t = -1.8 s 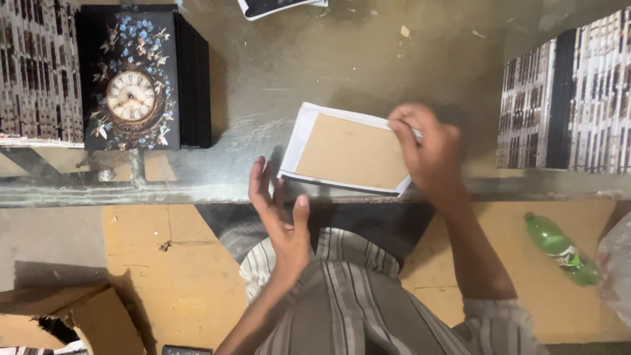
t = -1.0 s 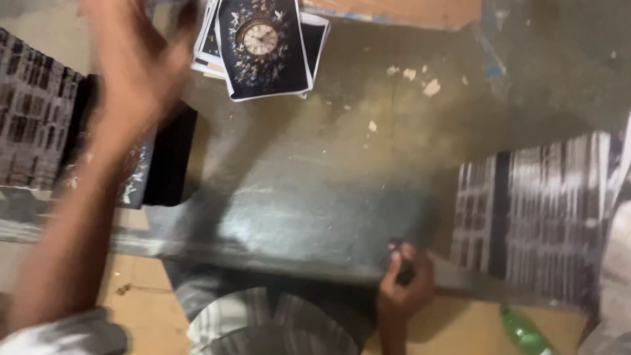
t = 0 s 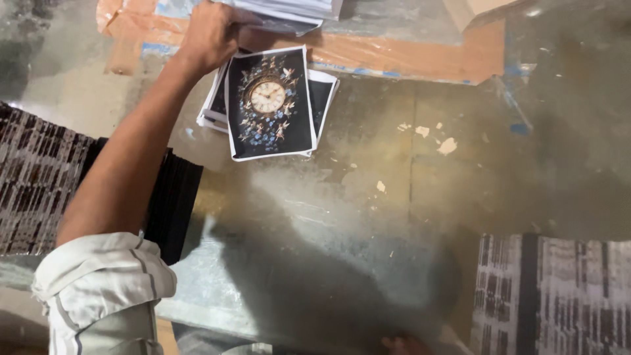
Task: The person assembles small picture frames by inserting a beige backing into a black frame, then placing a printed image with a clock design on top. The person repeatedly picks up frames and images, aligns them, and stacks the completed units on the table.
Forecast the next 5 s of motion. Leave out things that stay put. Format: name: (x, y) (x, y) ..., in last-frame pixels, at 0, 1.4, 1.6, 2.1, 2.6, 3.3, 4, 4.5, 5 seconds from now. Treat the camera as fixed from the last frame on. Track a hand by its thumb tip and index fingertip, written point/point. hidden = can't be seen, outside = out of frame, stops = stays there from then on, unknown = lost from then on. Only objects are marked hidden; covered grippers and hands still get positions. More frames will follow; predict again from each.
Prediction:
beige board with partly folded black printed cover: (276, 17) (275, 49) (285, 246) outside (293, 336) (288, 342) (290, 341) (285, 345) outside
left hand: (240, 31)/(260, 22) (224, 113)/(230, 97) (254, 299)/(247, 246) (224, 353)/(245, 290) (251, 322)/(283, 289) (252, 337)/(283, 303) outside/(307, 302) outside/(345, 313) outside
right hand: (396, 328)/(399, 323) (404, 340)/(426, 313) outside/(392, 292) outside/(323, 352) (327, 325)/(328, 298) (306, 343)/(332, 299) (314, 353)/(392, 327) (341, 352)/(392, 335) outside

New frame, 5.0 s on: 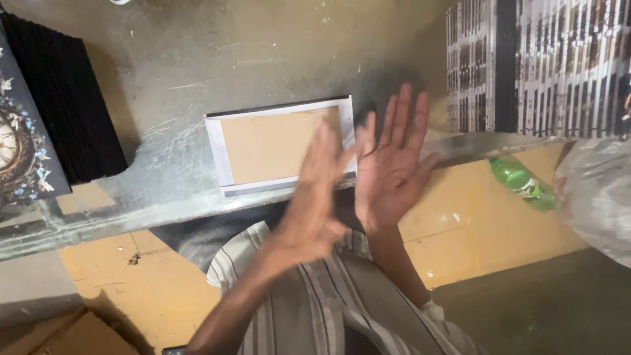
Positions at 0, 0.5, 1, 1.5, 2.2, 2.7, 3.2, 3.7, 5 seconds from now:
left hand: (348, 226)/(332, 134) (314, 250)/(332, 164) (385, 273)/(376, 176) (355, 161)/(309, 91) (242, 184)/(204, 110) (260, 181)/(193, 135) (308, 165)/(236, 121) (294, 163)/(231, 121) (249, 133)/(247, 76)
right hand: (429, 154)/(426, 97) (509, 148)/(472, 76) (492, 170)/(459, 90) (314, 176)/(378, 104) (308, 192)/(378, 109) (306, 193)/(321, 130) (308, 195)/(322, 134) (309, 195)/(321, 134) (295, 143)/(285, 104)

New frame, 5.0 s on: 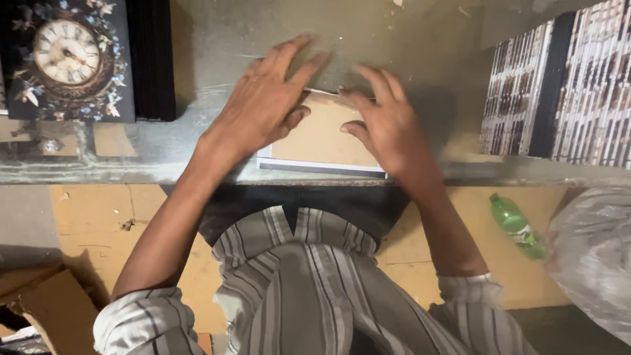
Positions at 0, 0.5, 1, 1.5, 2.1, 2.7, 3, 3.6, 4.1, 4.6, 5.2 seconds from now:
beige board with partly folded black printed cover: (325, 132) (333, 131) (330, 132) (335, 132) (322, 129) (363, 125) (348, 131) (348, 135) (343, 135) (338, 135) (327, 147)
left hand: (303, 110)/(321, 56) (302, 125)/(329, 88) (299, 134)/(329, 99) (323, 133)/(331, 96) (298, 123)/(268, 75) (324, 127)/(313, 133) (316, 67)/(337, 87) (310, 66)/(332, 89) (312, 64)/(327, 88) (319, 71)/(328, 80) (298, 93)/(305, 74)
right hand: (342, 130)/(344, 91) (328, 150)/(344, 92) (326, 153)/(342, 106) (340, 156)/(383, 101) (328, 161)/(392, 101) (371, 141)/(392, 114) (356, 144)/(362, 121) (405, 82)/(386, 86) (397, 84)/(386, 92) (387, 89)/(378, 84) (361, 103)/(360, 95)

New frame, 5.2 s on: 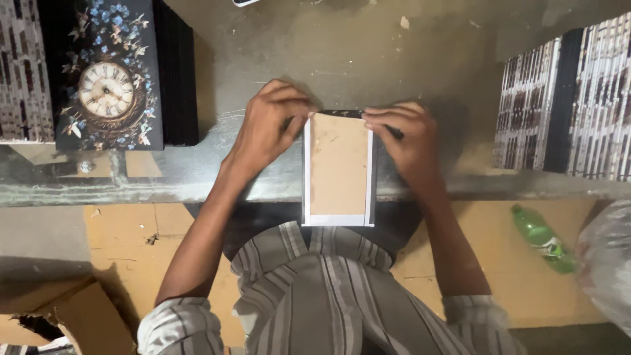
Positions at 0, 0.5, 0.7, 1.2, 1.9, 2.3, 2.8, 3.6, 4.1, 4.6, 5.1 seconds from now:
beige board with partly folded black printed cover: (339, 169) (341, 168) (340, 167) (348, 173) (343, 180) (347, 170) (377, 104) (355, 127) (356, 136) (352, 141) (346, 139)
left hand: (310, 117)/(317, 100) (332, 153)/(336, 111) (330, 150)/(335, 114) (319, 100)/(330, 96) (398, 81)/(411, 54) (383, 72)/(381, 55) (333, 79)/(337, 97) (315, 70)/(337, 82) (319, 77)/(331, 91) (329, 91)/(330, 91) (326, 86)/(329, 87)
right hand: (371, 125)/(370, 118) (348, 162)/(353, 104) (347, 160)/(350, 113) (355, 161)/(357, 129) (347, 165)/(423, 104) (348, 196)/(419, 114) (407, 156)/(518, 132) (422, 80)/(394, 89) (406, 87)/(391, 96) (394, 94)/(387, 96) (395, 90)/(380, 98)

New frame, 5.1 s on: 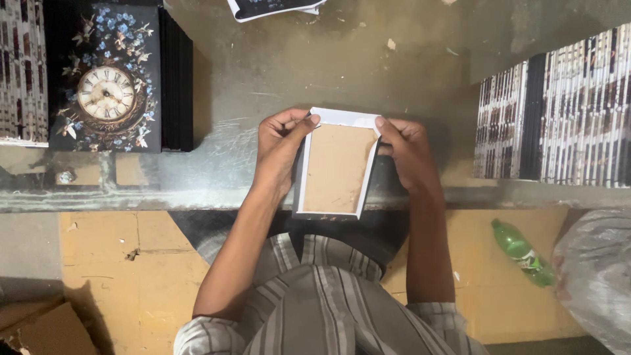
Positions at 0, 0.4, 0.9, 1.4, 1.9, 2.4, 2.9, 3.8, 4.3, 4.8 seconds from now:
beige board with partly folded black printed cover: (336, 166) (332, 168) (339, 171) (333, 188) (334, 182) (334, 178) (333, 190) (319, 186) (95, 105) (110, 86)
beige board with white-edged clock print: (274, 7) (274, 7) (274, 7) (274, 7) (274, 7) (274, 7) (274, 7) (274, 7) (274, 7) outside
left hand: (317, 118)/(320, 119) (316, 118)/(319, 119) (320, 125)/(323, 122) (320, 173)/(327, 125) (318, 168)/(332, 151) (338, 78)/(335, 70) (387, 77)/(384, 47) (336, 151)/(324, 140) (172, 150)/(93, 89) outside
right hand: (380, 121)/(367, 128) (372, 130)/(368, 130) (377, 142)/(376, 133) (356, 153)/(361, 144) (348, 174)/(348, 141) (348, 167)/(351, 144) (344, 175)/(405, 129) (347, 195)/(410, 137) (368, 163)/(419, 129) (385, 158)/(418, 136)

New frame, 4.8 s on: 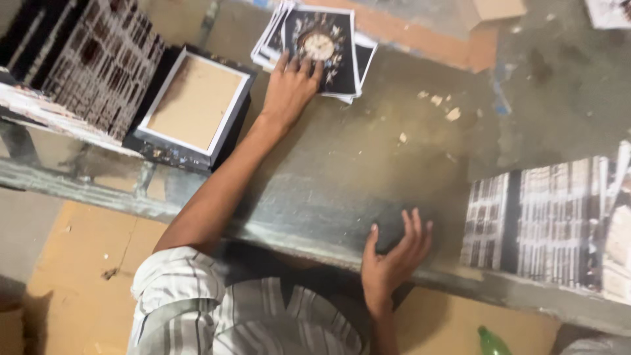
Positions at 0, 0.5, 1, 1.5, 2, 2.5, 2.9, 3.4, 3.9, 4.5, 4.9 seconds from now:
beige board with white-edged clock print: (320, 51) (346, 208) (340, 208) (304, 258) (322, 215) (323, 221) (320, 219) (321, 223) (313, 222) (325, 205) (344, 196)
left hand: (305, 84)/(319, 58) (307, 206)/(314, 191) (298, 231)/(307, 201) (295, 251)/(331, 230) (294, 196)/(315, 178) (300, 211)/(312, 194) (301, 211)/(310, 200) (322, 223)/(317, 198) (294, 218)/(275, 178) (286, 220)/(287, 231) (285, 247)/(291, 249)
right hand: (376, 228)/(406, 215) (401, 224)/(397, 191) (360, 245)/(361, 222) (343, 255)/(340, 229) (343, 204)/(349, 188) (344, 214)/(345, 202) (319, 221)/(318, 199) (337, 233)/(373, 195) (329, 233)/(373, 196) (329, 245)/(346, 220) (346, 244)/(346, 227)

